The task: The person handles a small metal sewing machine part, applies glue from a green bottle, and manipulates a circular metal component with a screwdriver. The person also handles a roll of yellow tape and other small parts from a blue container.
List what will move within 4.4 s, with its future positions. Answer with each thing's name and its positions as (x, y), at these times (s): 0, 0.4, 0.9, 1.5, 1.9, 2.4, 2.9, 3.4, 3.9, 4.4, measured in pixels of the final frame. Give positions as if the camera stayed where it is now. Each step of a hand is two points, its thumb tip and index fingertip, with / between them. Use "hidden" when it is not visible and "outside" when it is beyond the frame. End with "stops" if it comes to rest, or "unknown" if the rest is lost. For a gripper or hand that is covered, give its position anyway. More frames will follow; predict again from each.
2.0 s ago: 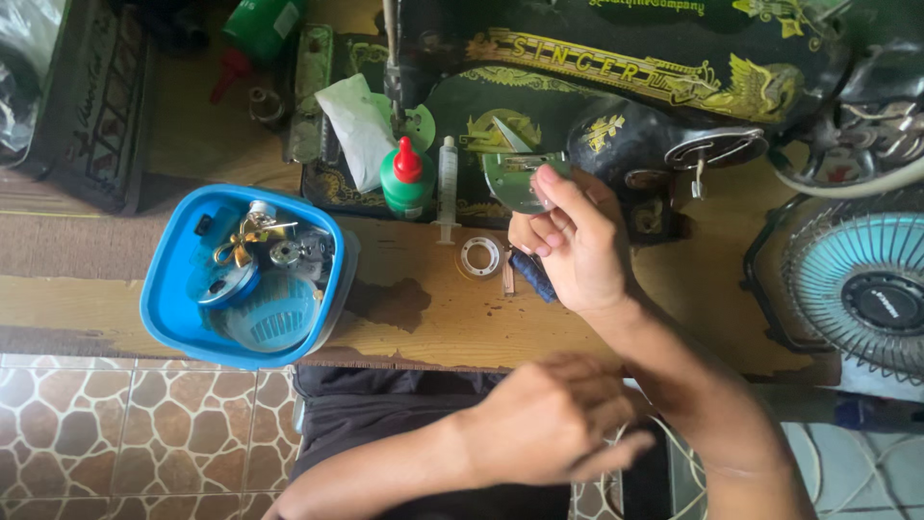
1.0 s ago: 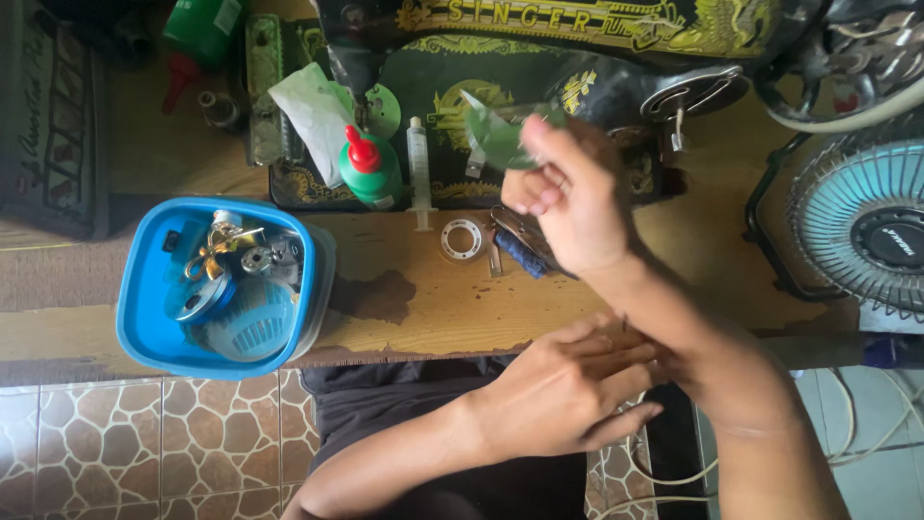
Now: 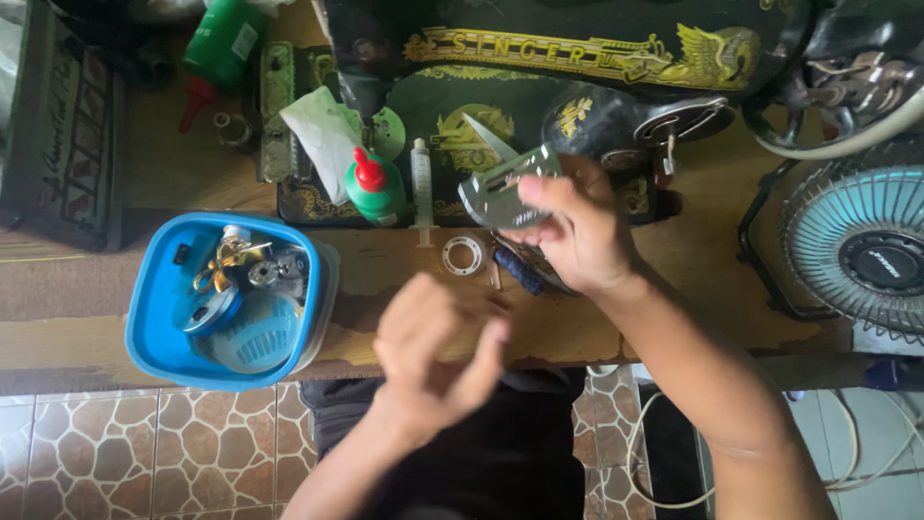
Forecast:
semicircular metal needle plate: (510, 189) (483, 273) (462, 269) (428, 277) (443, 286) (472, 268) (461, 274) (460, 283) (456, 281) (434, 278)
left hand: (502, 316)/(493, 321) (476, 311)/(458, 305) (443, 309)/(429, 292) (407, 297)/(390, 300) (415, 299)/(398, 299) (447, 296)/(424, 277) (451, 295)/(434, 283) (463, 303)/(440, 294) (460, 301)/(440, 295) (441, 297)/(429, 297)
right hand: (534, 185)/(519, 195) (502, 260)/(481, 269) (480, 272)/(502, 271) (463, 270)/(458, 254) (476, 291)/(467, 276) (479, 281)/(476, 267) (479, 274)/(473, 260) (461, 274)/(465, 266) (451, 273)/(445, 275) (455, 277)/(446, 263)

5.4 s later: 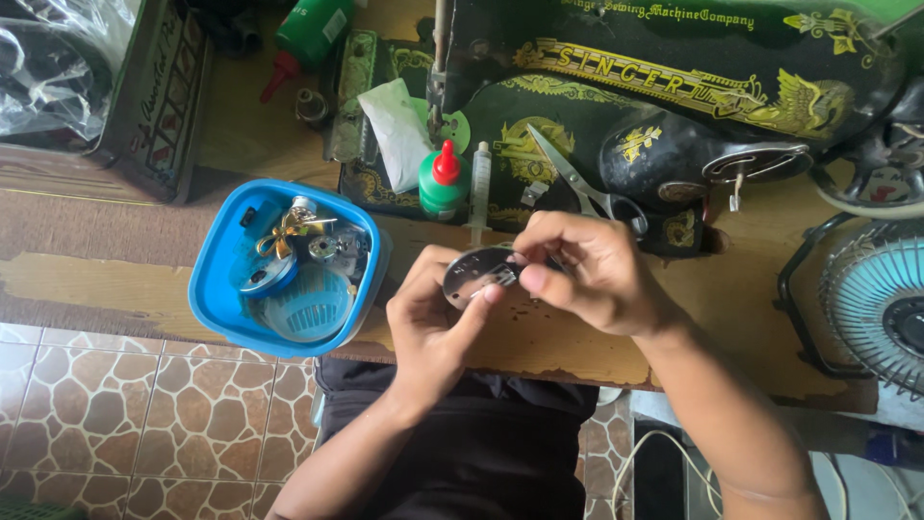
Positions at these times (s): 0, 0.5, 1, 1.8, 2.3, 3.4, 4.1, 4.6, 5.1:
semicircular metal needle plate: (484, 277) (487, 275) (532, 270) (510, 298) (505, 295) (493, 285) (532, 273) (518, 293) (511, 286)
left hand: (498, 291)/(484, 295) (500, 292)/(492, 283) (515, 302)/(483, 242) (544, 341)/(495, 248) (539, 336)/(482, 242) (520, 331)/(458, 237) (527, 326)/(480, 243) (505, 301)/(486, 278) (509, 309)/(494, 298)
right hand: (527, 276)/(516, 261) (517, 291)/(517, 280) (542, 257)/(552, 260) (529, 269)/(533, 285) (524, 281)/(521, 292) (524, 274)/(520, 233) (542, 248)/(545, 268) (521, 268)/(534, 286) (523, 260)/(542, 280)

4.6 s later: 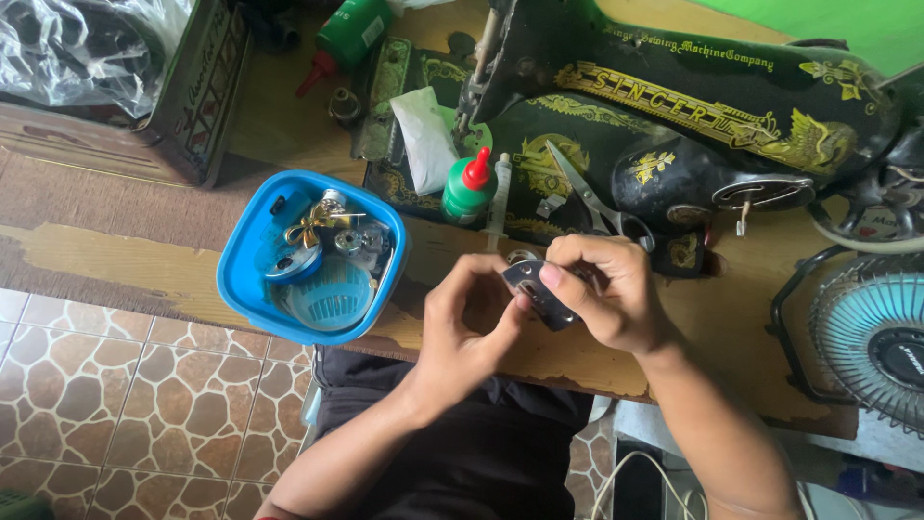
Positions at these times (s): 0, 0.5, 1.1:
left hand: (530, 300)/(513, 277) (533, 308)/(519, 297) (520, 305)/(510, 300)

